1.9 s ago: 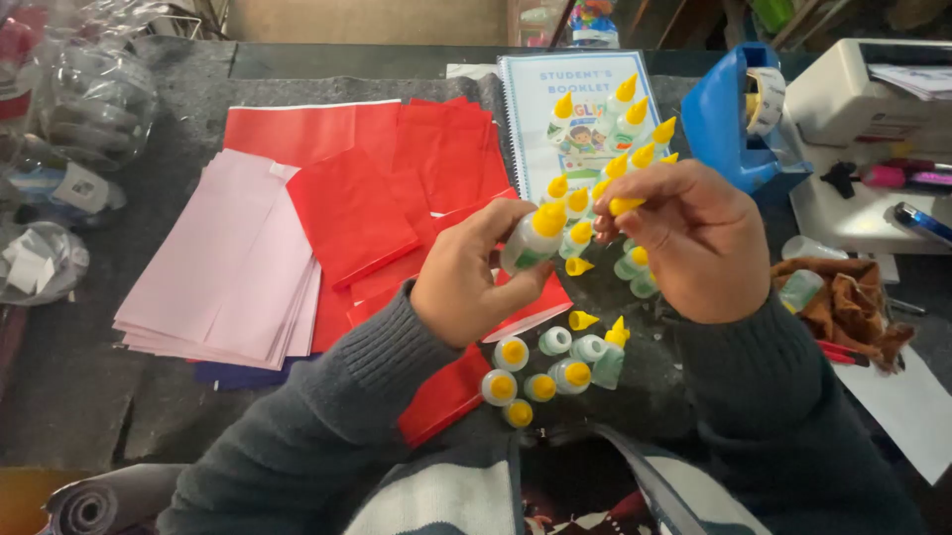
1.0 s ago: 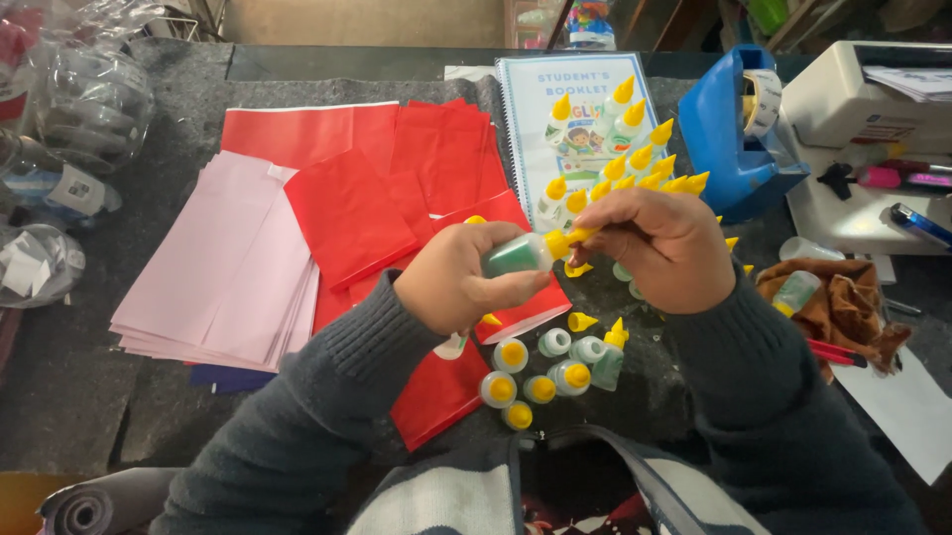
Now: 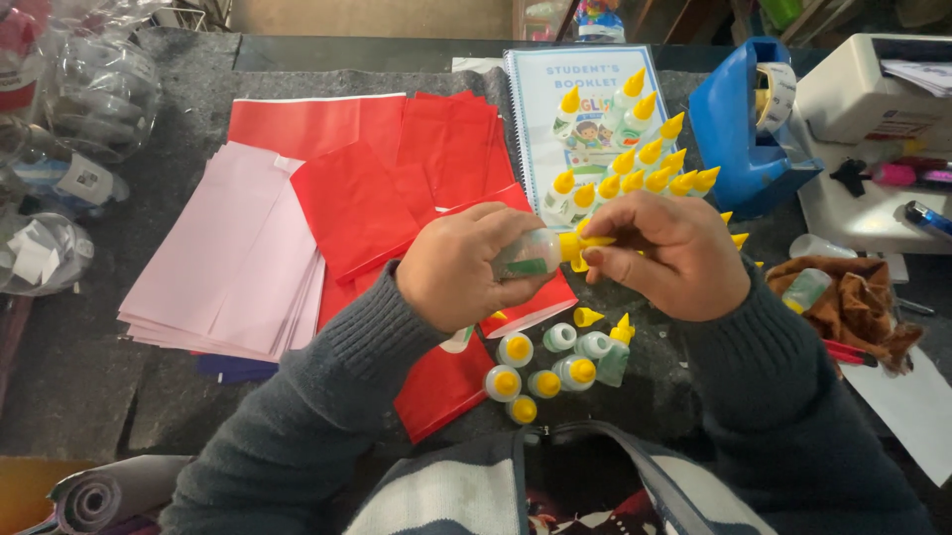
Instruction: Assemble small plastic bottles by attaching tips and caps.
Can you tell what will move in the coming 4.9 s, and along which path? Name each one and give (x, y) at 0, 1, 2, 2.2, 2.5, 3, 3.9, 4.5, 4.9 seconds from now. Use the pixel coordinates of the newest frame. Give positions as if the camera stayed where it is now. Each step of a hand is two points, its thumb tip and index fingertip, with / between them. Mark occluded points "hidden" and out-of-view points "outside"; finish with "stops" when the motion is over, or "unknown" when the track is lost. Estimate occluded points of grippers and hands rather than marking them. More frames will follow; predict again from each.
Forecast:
clear glue bottle with green label and yellow nozzle: (534, 253) (544, 230) (582, 202) (579, 204) (567, 206) (520, 210) (526, 200) (524, 201) (505, 214)
small white bottle with yellow cap: (457, 339) (457, 339) (452, 327) (450, 321) (437, 332) (434, 340) stops
left hand: (537, 284)/(540, 228) (551, 264)/(540, 213) (472, 325)/(450, 268) (471, 332)/(455, 293) (447, 351)/(451, 312) (468, 273)/(452, 220) (462, 218)/(459, 196) (482, 235)/(478, 209) (496, 253)/(485, 224)
right hand: (602, 254)/(594, 235) (541, 267)/(542, 195) (583, 222)/(585, 167) (576, 228)/(579, 178) (561, 229)/(569, 181) (511, 233)/(508, 192) (528, 220)/(521, 174) (525, 218)/(524, 180) (497, 225)/(504, 207)

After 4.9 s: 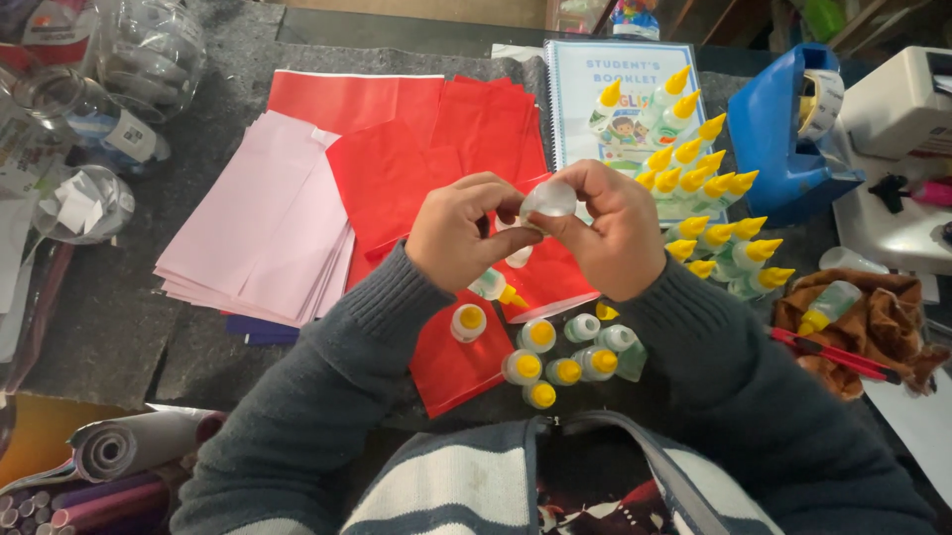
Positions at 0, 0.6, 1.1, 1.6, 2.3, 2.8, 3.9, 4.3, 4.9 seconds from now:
left hand: (535, 242)/(526, 212) (527, 236)/(527, 204) (527, 238)/(532, 211) (526, 235)/(529, 208) (526, 243)/(533, 196) (527, 244)/(527, 208) (532, 244)/(527, 209) (528, 243)/(529, 210) (533, 255)/(544, 205)
right hand: (539, 214)/(548, 196) (551, 234)/(541, 168) (549, 226)/(558, 207) (544, 230)/(551, 198) (540, 245)/(531, 196) (531, 240)/(538, 208) (531, 238)/(537, 210) (531, 242)/(540, 208) (542, 242)/(543, 211)

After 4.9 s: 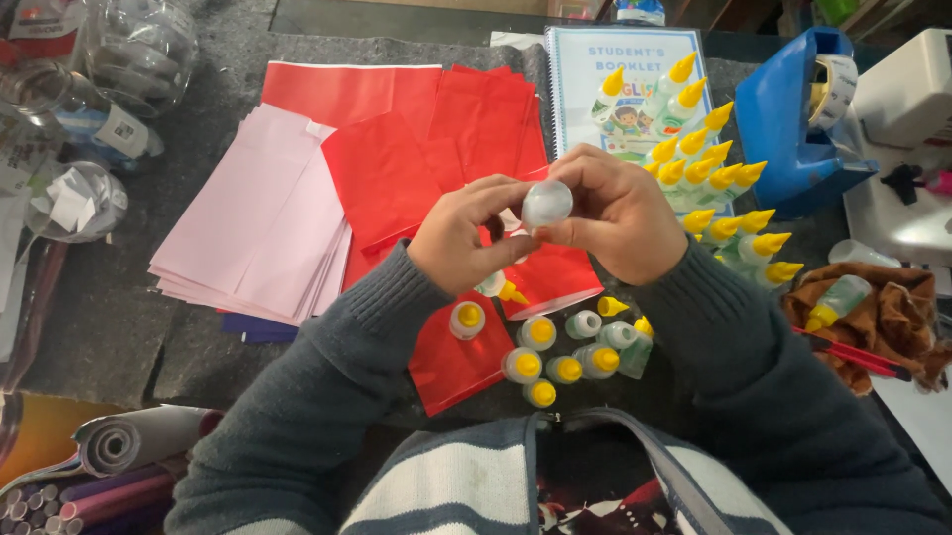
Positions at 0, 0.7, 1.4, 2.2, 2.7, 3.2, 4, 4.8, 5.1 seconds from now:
left hand: (534, 248)/(545, 196) (539, 248)/(538, 198) (545, 236)/(532, 206) (539, 233)/(529, 199) (538, 234)/(528, 205) (534, 235)/(522, 216) stops
right hand: (543, 234)/(543, 203) (539, 230)/(543, 202) (539, 225)/(550, 208) (532, 232)/(537, 196) (529, 231)/(535, 197) (530, 222)/(541, 211) stops

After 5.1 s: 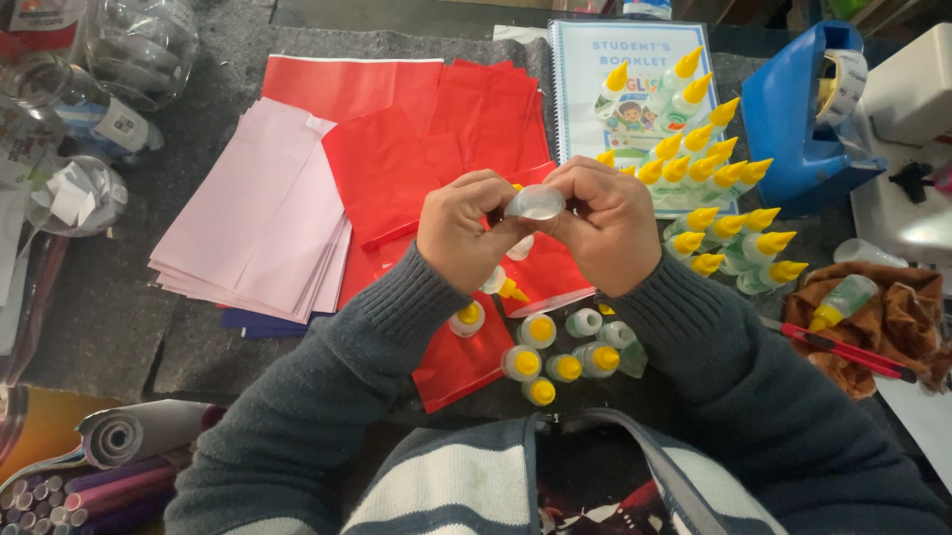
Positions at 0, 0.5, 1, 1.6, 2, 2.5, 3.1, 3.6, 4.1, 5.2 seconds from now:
left hand: (532, 225)/(525, 212) (532, 226)/(523, 214) (533, 222)/(524, 211) (534, 221)/(525, 212) (533, 221)/(524, 213) (535, 222)/(524, 212) (537, 219)/(526, 210) (539, 227)/(529, 209) (541, 230)/(525, 191) (532, 243)/(538, 152)
right hand: (527, 215)/(541, 207) (527, 214)/(541, 205) (529, 213)/(543, 204) (530, 212)/(545, 202) (531, 213)/(545, 204) (531, 213)/(543, 204) (536, 211)/(543, 200) (542, 219)/(548, 204) (555, 211)/(555, 203) (541, 237)/(529, 173)

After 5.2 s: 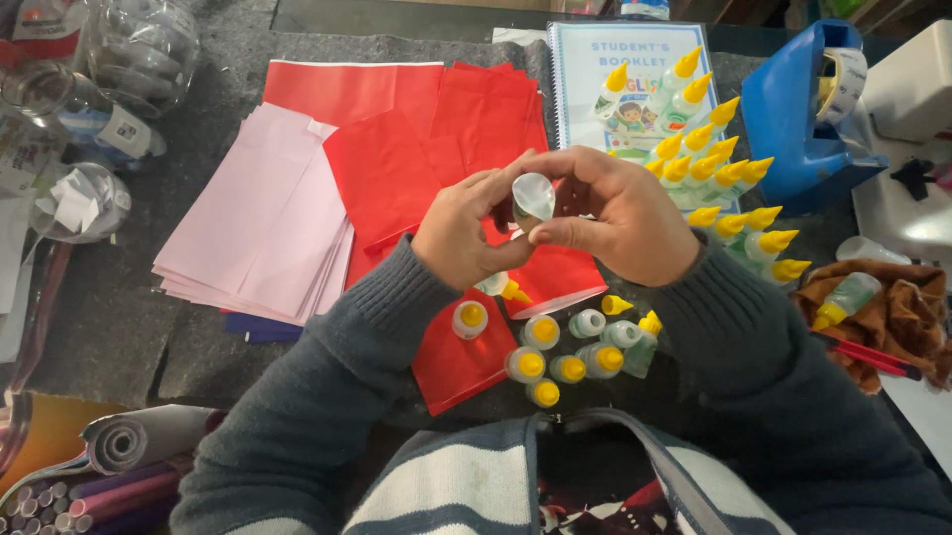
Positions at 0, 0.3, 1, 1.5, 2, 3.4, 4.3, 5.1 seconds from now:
left hand: (530, 242)/(536, 151) (531, 240)/(510, 118) (534, 233)/(521, 161) (532, 227)/(522, 155) (530, 229)/(523, 154) (510, 242)/(514, 202) (516, 232)/(515, 224) (530, 234)/(515, 204)
right hand: (539, 236)/(526, 172) (536, 231)/(524, 169) (529, 230)/(529, 171) (523, 224)/(531, 171) (523, 217)/(534, 174) (532, 212)/(533, 163) (531, 213)/(537, 170) (529, 219)/(534, 175)

